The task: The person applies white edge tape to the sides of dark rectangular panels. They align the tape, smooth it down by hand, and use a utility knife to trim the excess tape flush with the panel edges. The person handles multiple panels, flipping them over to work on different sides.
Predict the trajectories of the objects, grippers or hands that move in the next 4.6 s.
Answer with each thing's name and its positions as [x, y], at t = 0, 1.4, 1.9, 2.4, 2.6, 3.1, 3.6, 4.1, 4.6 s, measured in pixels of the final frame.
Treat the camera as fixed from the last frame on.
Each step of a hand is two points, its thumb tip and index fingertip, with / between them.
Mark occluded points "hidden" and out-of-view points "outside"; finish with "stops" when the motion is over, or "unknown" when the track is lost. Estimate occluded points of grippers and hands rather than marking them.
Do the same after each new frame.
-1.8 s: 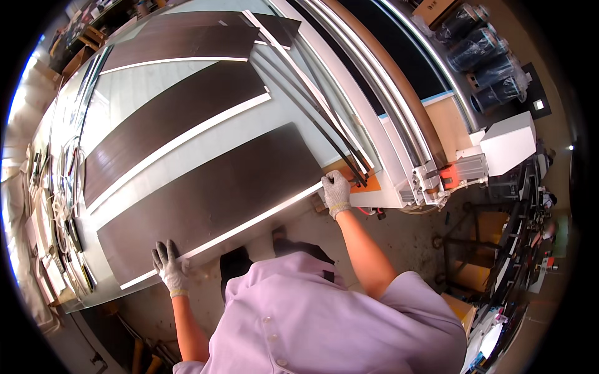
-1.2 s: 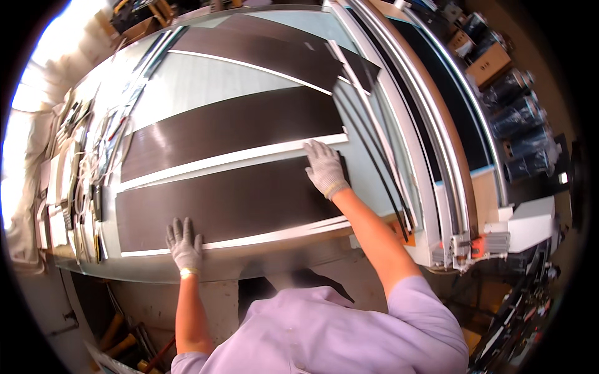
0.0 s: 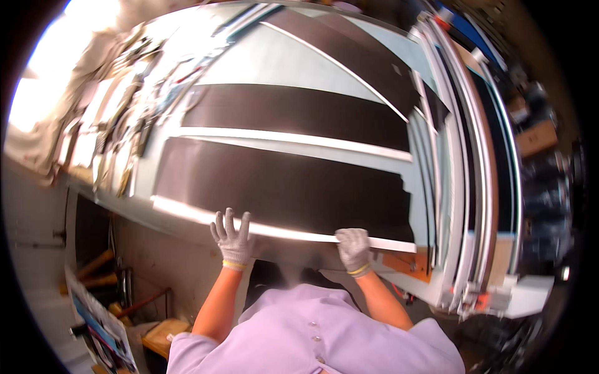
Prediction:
long black tape strip: hidden [384, 199] [369, 202] [367, 200] [365, 198] [362, 199] [360, 196] [471, 257] [437, 227]
white backing paper strip: hidden hidden hidden hidden hidden hidden hidden [396, 243] [351, 182]
left hand: [247, 231]/[244, 211] [375, 262]/[393, 244] [391, 280]/[387, 274] [390, 272]/[380, 274] [387, 268]/[382, 267] [375, 261]/[373, 262] [373, 262]/[370, 262] [470, 276]/[467, 268] [431, 234]/[432, 221]
right hand: [341, 240]/[340, 237] [387, 279]/[387, 273] [408, 287]/[399, 277] [405, 275]/[391, 271] [399, 268]/[391, 266] [391, 265]/[384, 262] [391, 260]/[387, 257] [390, 223]/[382, 216] [456, 236]/[449, 217]

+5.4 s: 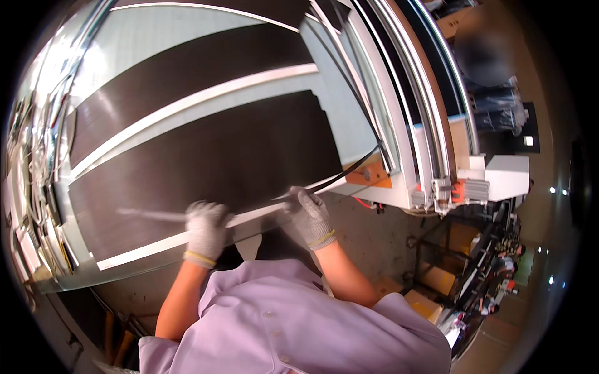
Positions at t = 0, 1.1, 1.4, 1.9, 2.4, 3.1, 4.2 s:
long black tape strip: [257, 206] [263, 202] [263, 205] [264, 204] [265, 203] [274, 198] [243, 210]
left hand: [230, 216]/[224, 218] [312, 197]/[305, 196] [314, 188]/[305, 190] [310, 187]/[302, 188] [313, 187]/[304, 188] [272, 199]/[264, 202] [241, 208]/[230, 212]
right hand: [305, 192]/[297, 190] [329, 193]/[321, 194] [337, 174]/[331, 169] [333, 178]/[326, 172] [333, 177]/[326, 172] [327, 180]/[326, 172] [267, 232]/[263, 207]

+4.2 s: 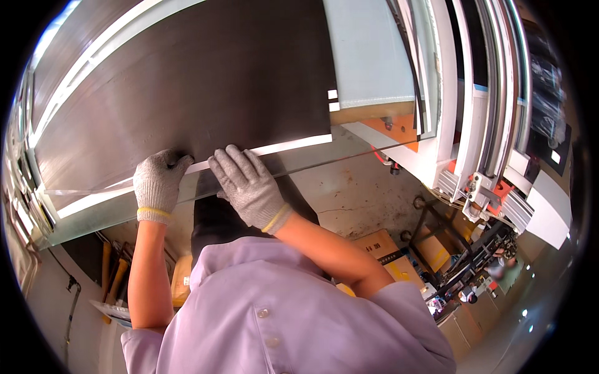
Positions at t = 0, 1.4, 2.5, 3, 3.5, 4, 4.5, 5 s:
dark panel with white edge: [187, 89] [187, 89] [187, 89] [187, 89] [187, 89] [187, 89] [187, 89] [158, 115]
long black tape strip: [192, 161] [187, 162] [140, 175] [119, 184] [119, 183] [117, 182] [117, 182] [141, 199]
left hand: [189, 159]/[179, 161] [124, 185]/[120, 189] [124, 182]/[118, 187] [78, 205]/[76, 208] [69, 211]/[60, 211] [95, 161]/[69, 149] [49, 189]/[37, 198] [105, 221]/[112, 222]
right hand: [223, 193]/[216, 160] [244, 142]/[269, 141] [136, 176]/[152, 171] [140, 175]/[156, 171] [141, 174]/[157, 170] [142, 175]/[158, 168] [139, 176]/[155, 169] [171, 196]/[184, 189]

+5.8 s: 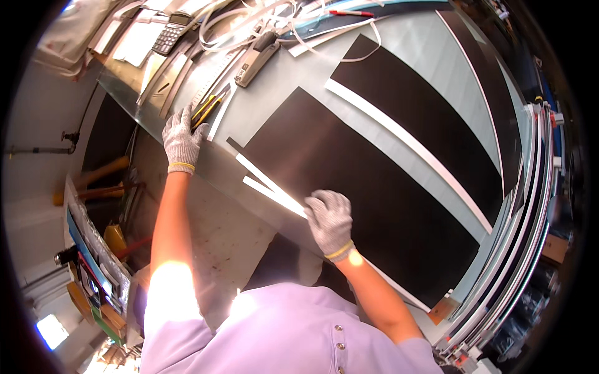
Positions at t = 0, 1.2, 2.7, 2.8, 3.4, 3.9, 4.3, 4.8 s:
dark panel with white edge: [356, 192] [360, 193] [360, 193] [360, 193] [363, 199] [402, 210] [433, 223] hidden
dark panel with wide white edge: [426, 122] [426, 122] [426, 122] [426, 122] [426, 122] [435, 143] [462, 169] [427, 233]
long black tape strip: [299, 196] [317, 213] [317, 213] [317, 213] hidden hidden hidden hidden
yellow and black utility knife: [206, 110] [230, 165] [196, 88] [196, 88] [196, 88] hidden hidden hidden
small black tape offcut: hidden [237, 144] [225, 163] [227, 164] hidden hidden hidden hidden
left hand: [200, 123]/[190, 104] [218, 188]/[223, 166] [223, 172]/[216, 168] [223, 171]/[218, 169] [239, 142]/[236, 128] [354, 224]/[367, 195] [357, 209]/[371, 184] [372, 246]/[382, 234]
right hand: [308, 209]/[310, 202] [253, 152]/[260, 154] [254, 155]/[259, 154] [254, 155]/[259, 153] [406, 233]/[409, 232] [461, 182]/[463, 166] [480, 196]/[480, 197] [444, 296]/[445, 295]

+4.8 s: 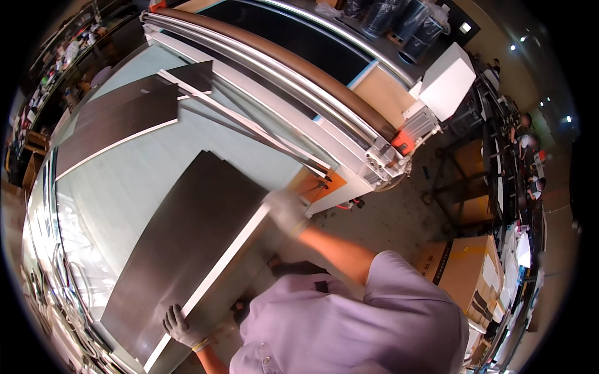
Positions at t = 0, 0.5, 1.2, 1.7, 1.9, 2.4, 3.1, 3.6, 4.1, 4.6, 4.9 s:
dark panel with wide white edge: [187, 248] [186, 248] [186, 246] [171, 262] stops
long black tape strip: [248, 134] [245, 133] [247, 130] [219, 171] [188, 184] [167, 205] [159, 232] [157, 213] [160, 212] [155, 200] [157, 177]
left hand: [184, 315]/[175, 305] [186, 317]/[170, 308] [188, 314]/[170, 308] [206, 277]/[189, 257] [229, 267]/[225, 240] [228, 287]/[219, 271] [227, 297]/[221, 292] [232, 290]/[224, 274] [217, 274]/[217, 261] [230, 276]/[222, 258] [210, 232]/[209, 224]
right hand: [268, 211]/[269, 208] [310, 172]/[314, 167] [315, 160]/[317, 160] [258, 211]/[249, 205] [241, 270]/[229, 268] [235, 280]/[227, 281] [226, 287]/[215, 288] [225, 270]/[204, 262] [198, 262]/[200, 263] [227, 261]/[228, 261] [214, 206]/[215, 208]

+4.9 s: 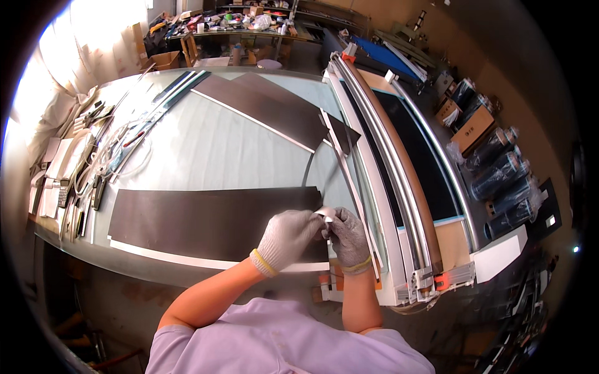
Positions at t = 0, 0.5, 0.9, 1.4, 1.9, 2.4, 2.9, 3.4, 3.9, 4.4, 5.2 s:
long black tape strip: [307, 173] [256, 130] [181, 94] [260, 150] [269, 197] [269, 202] [257, 232] [244, 257] [248, 255] [271, 261] [274, 260]
white backing paper strip: [327, 219] [293, 176] [276, 164] [256, 214] [249, 217] [96, 148] hidden hidden hidden hidden hidden
left hand: [317, 227]/[317, 224] [265, 149]/[268, 150] [200, 107]/[207, 109] [261, 171]/[263, 171] [257, 190]/[264, 177] [121, 142]/[114, 136] [218, 245]/[216, 244] [137, 242]/[135, 242] [285, 266]/[287, 256] [308, 268]/[303, 269] [309, 266]/[303, 267]
right hand: [330, 218]/[327, 219] [328, 201]/[325, 207] [350, 217]/[350, 221] [273, 161]/[287, 155] [286, 164]/[276, 162] [284, 191]/[284, 183] [275, 222]/[271, 221] [325, 250]/[323, 252] [314, 267]/[307, 269] [331, 263]/[328, 259] [329, 264]/[325, 261]

